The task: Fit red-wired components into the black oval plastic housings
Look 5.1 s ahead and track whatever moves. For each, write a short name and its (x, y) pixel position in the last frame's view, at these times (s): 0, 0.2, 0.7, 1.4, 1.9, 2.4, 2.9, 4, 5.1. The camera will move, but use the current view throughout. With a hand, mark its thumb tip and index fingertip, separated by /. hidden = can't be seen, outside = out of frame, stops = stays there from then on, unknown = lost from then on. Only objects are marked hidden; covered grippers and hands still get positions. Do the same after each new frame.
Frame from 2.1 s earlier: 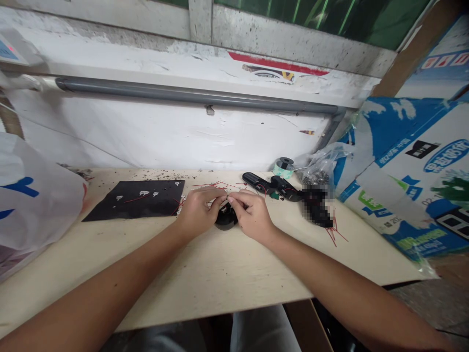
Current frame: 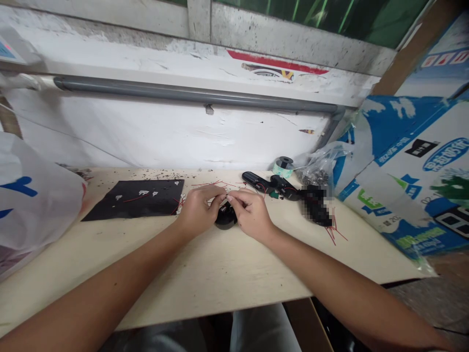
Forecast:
black oval plastic housing: (226, 214) (226, 214) (226, 214) (226, 214) (231, 209) (227, 208) (226, 208) (227, 203) (224, 204)
left hand: (224, 194)/(229, 199) (224, 194)/(229, 200) (224, 194)/(229, 197) (225, 192)/(229, 189) (225, 193)/(222, 200) (226, 196)/(225, 201) (226, 199)/(228, 202) (224, 192)/(225, 184) (229, 198)/(229, 191)
right hand: (229, 195)/(227, 207) (230, 196)/(227, 207) (230, 196)/(224, 204) (228, 192)/(227, 197) (244, 192)/(242, 189) (233, 199)/(234, 185) (230, 199)/(227, 193) (233, 195)/(227, 188) (226, 198)/(223, 189)

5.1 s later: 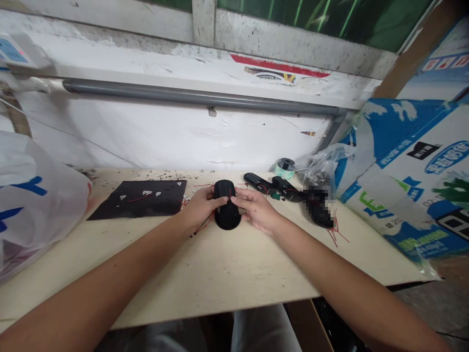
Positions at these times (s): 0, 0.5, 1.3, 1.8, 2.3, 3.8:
black oval plastic housing: (226, 204) (226, 206) (225, 207) (226, 208) (227, 208) (222, 193)
small red-wired component: (229, 198) (229, 200) (228, 201) (229, 202) (229, 201) (221, 187)
left hand: (231, 199)/(231, 192) (233, 199)/(231, 191) (234, 202)/(232, 197) (234, 203)/(232, 196) (233, 204)/(232, 200) (224, 187)/(224, 187)
right hand: (229, 199)/(225, 190) (229, 199)/(227, 188) (230, 203)/(227, 192) (230, 204)/(229, 194) (230, 204)/(229, 195) (241, 188)/(236, 186)

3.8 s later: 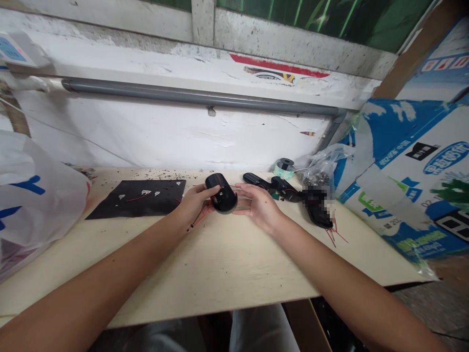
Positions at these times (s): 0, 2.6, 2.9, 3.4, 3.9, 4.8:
black oval plastic housing: (257, 182) (257, 182) (256, 183) (259, 176) (233, 182) (220, 185)
left hand: (223, 187)/(223, 186) (206, 197)/(206, 191) (207, 197)/(210, 190) (217, 199)/(225, 192) (221, 191)/(227, 176) (216, 182)/(210, 177)

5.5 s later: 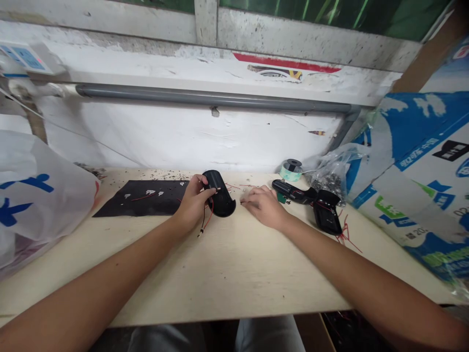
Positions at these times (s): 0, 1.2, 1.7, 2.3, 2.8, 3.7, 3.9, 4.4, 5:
black oval plastic housing: (218, 194) (229, 208) (227, 207) (237, 214) stops
small red-wired component: hidden (245, 202) (248, 202) (248, 190) (235, 197) (232, 189) (237, 196) (237, 200) (237, 202)
left hand: (218, 189)/(206, 184) (230, 202)/(220, 194) (226, 198)/(219, 193) (230, 206)/(231, 195) (231, 198)/(232, 199) (223, 189)/(222, 189) (234, 199)/(236, 199) (234, 202)/(237, 203) (235, 202)/(238, 204)
right hand: (244, 203)/(241, 204) (250, 204)/(252, 200) (252, 201)/(252, 206) (252, 194)/(247, 185) (240, 203)/(236, 198) (245, 198)/(239, 191) (242, 201)/(236, 197) (242, 204)/(239, 208) (242, 204)/(236, 206)

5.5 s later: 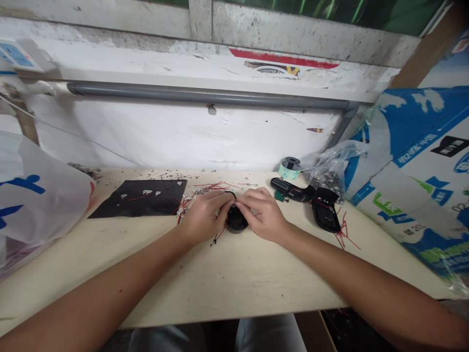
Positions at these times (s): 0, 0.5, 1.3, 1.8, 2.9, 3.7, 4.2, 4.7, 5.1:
black oval plastic housing: (235, 213) (235, 213) (233, 211) (237, 211) (228, 211) (228, 210) (229, 210) (229, 210) (230, 202)
left hand: (231, 202)/(236, 205) (231, 203)/(236, 209) (230, 204)/(236, 208) (231, 200)/(236, 197) (228, 199)/(229, 204) (227, 198)/(229, 203) (228, 201)/(230, 206) (228, 200)/(228, 208) (230, 193)/(231, 193)
right hand: (239, 203)/(235, 209) (240, 205)/(235, 212) (240, 206)/(236, 214) (241, 192)/(242, 194) (224, 241)/(225, 196) (223, 238)/(224, 198) (224, 237)/(224, 200) (225, 236)/(223, 202) (224, 221)/(227, 189)

